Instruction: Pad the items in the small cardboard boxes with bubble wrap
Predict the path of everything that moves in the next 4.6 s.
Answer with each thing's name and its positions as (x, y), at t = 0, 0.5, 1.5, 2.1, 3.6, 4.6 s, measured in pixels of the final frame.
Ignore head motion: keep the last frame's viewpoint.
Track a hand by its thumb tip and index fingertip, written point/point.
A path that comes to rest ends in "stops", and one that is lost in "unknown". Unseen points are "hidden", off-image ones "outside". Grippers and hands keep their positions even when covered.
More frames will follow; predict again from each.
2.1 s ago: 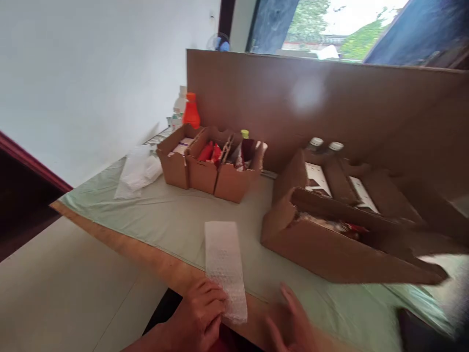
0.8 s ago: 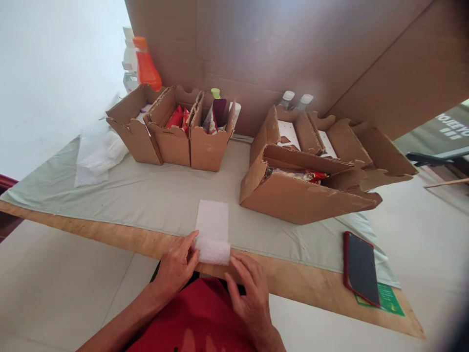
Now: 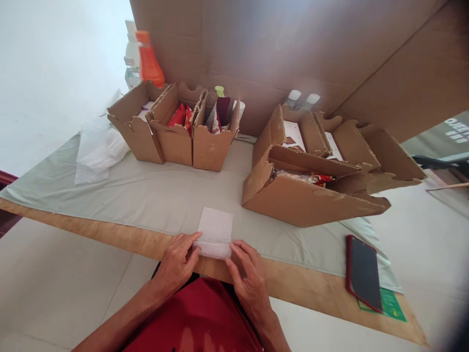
bubble wrap strip: (215, 236) (213, 235) (214, 251) (348, 244) (277, 231) (277, 231)
cardboard box with red and yellow snack bag: (309, 193) (309, 193) (309, 193) (309, 193) (309, 193) (335, 84)
left hand: (197, 246)/(202, 235) (198, 248)/(203, 234) (218, 250)/(217, 243) (267, 209)/(279, 181) (263, 196)/(257, 168) (264, 144)/(243, 111)
right hand: (232, 258)/(228, 247) (224, 252)/(214, 245) (229, 261)/(227, 246) (375, 256)/(357, 242) (390, 233)/(391, 225) outside/(437, 183)

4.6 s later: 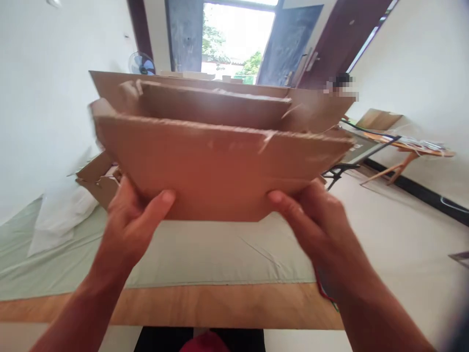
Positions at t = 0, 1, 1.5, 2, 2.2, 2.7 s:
cardboard box with red and yellow snack bag: (220, 156) (221, 242) (228, 236) (226, 217) (214, 196) (213, 188)
left hand: (184, 195)/(174, 175) (185, 237)/(182, 223) (209, 268)/(197, 243) unknown
right hand: (287, 203)/(283, 199) (254, 278)/(255, 257) (253, 244)/(247, 246) (239, 255)/(238, 244) (233, 239)/(232, 225) (231, 240)/(227, 234)

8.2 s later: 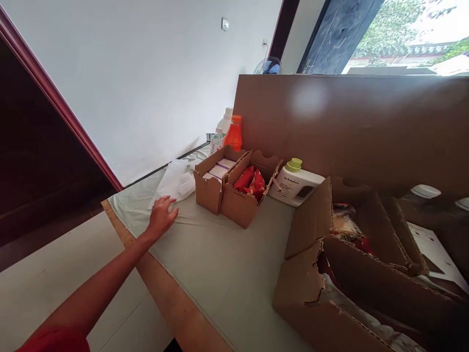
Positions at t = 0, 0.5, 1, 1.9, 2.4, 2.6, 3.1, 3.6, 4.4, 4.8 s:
bubble wrap strip: (174, 183) (170, 182) (183, 274) outside outside outside outside (234, 339) (231, 341) (231, 331)
left hand: (177, 208)/(179, 201) (172, 176)/(171, 178) (162, 248)/(158, 257) (217, 299)/(215, 277) (238, 296)/(237, 294) (235, 300)/(234, 303) (233, 270)/(242, 272) outside outside/(207, 342) (201, 349)/(211, 332)

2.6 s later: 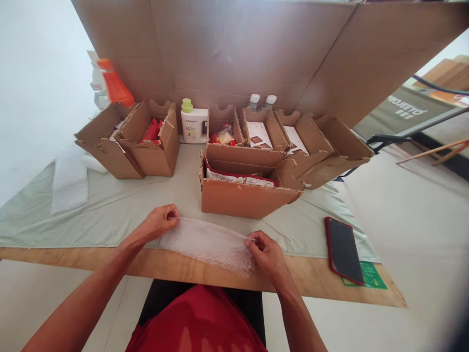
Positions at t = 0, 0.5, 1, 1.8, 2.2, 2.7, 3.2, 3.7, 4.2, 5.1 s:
bubble wrap strip: (210, 243) (197, 241) (181, 237) (181, 241) (180, 236) (187, 243) (187, 238) (190, 238) (184, 249) (201, 270)
left hand: (176, 219)/(177, 222) (166, 202)/(174, 199) (160, 282)/(173, 268) (162, 261)/(166, 253) (162, 259)/(167, 246) (164, 260)/(170, 253) (168, 257)/(173, 243) (175, 241)/(181, 235) (179, 254)/(183, 239) (195, 280)/(208, 265)
right hand: (247, 240)/(248, 244) (207, 291)/(194, 294) (176, 286)/(167, 281) (193, 262)/(192, 245) (185, 273)/(173, 265) (188, 259)/(181, 259) (189, 263)/(179, 256) (192, 259)/(186, 248) (190, 250)/(187, 251) (212, 272)/(210, 264)

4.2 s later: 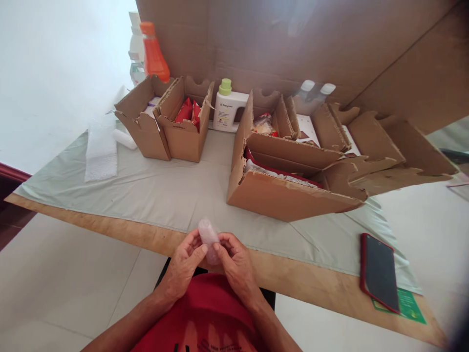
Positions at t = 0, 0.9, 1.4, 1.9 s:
bubble wrap strip: (210, 241) (228, 264) (289, 220) (366, 165)
cardboard box with maroon and white pouch: (289, 184) (289, 184) (289, 184) (300, 189)
left hand: (207, 245)/(209, 230) (222, 274)/(236, 262) (241, 216)/(259, 206) (298, 187)/(287, 180)
right hand: (217, 243)/(213, 243) (242, 270)/(239, 261) unknown

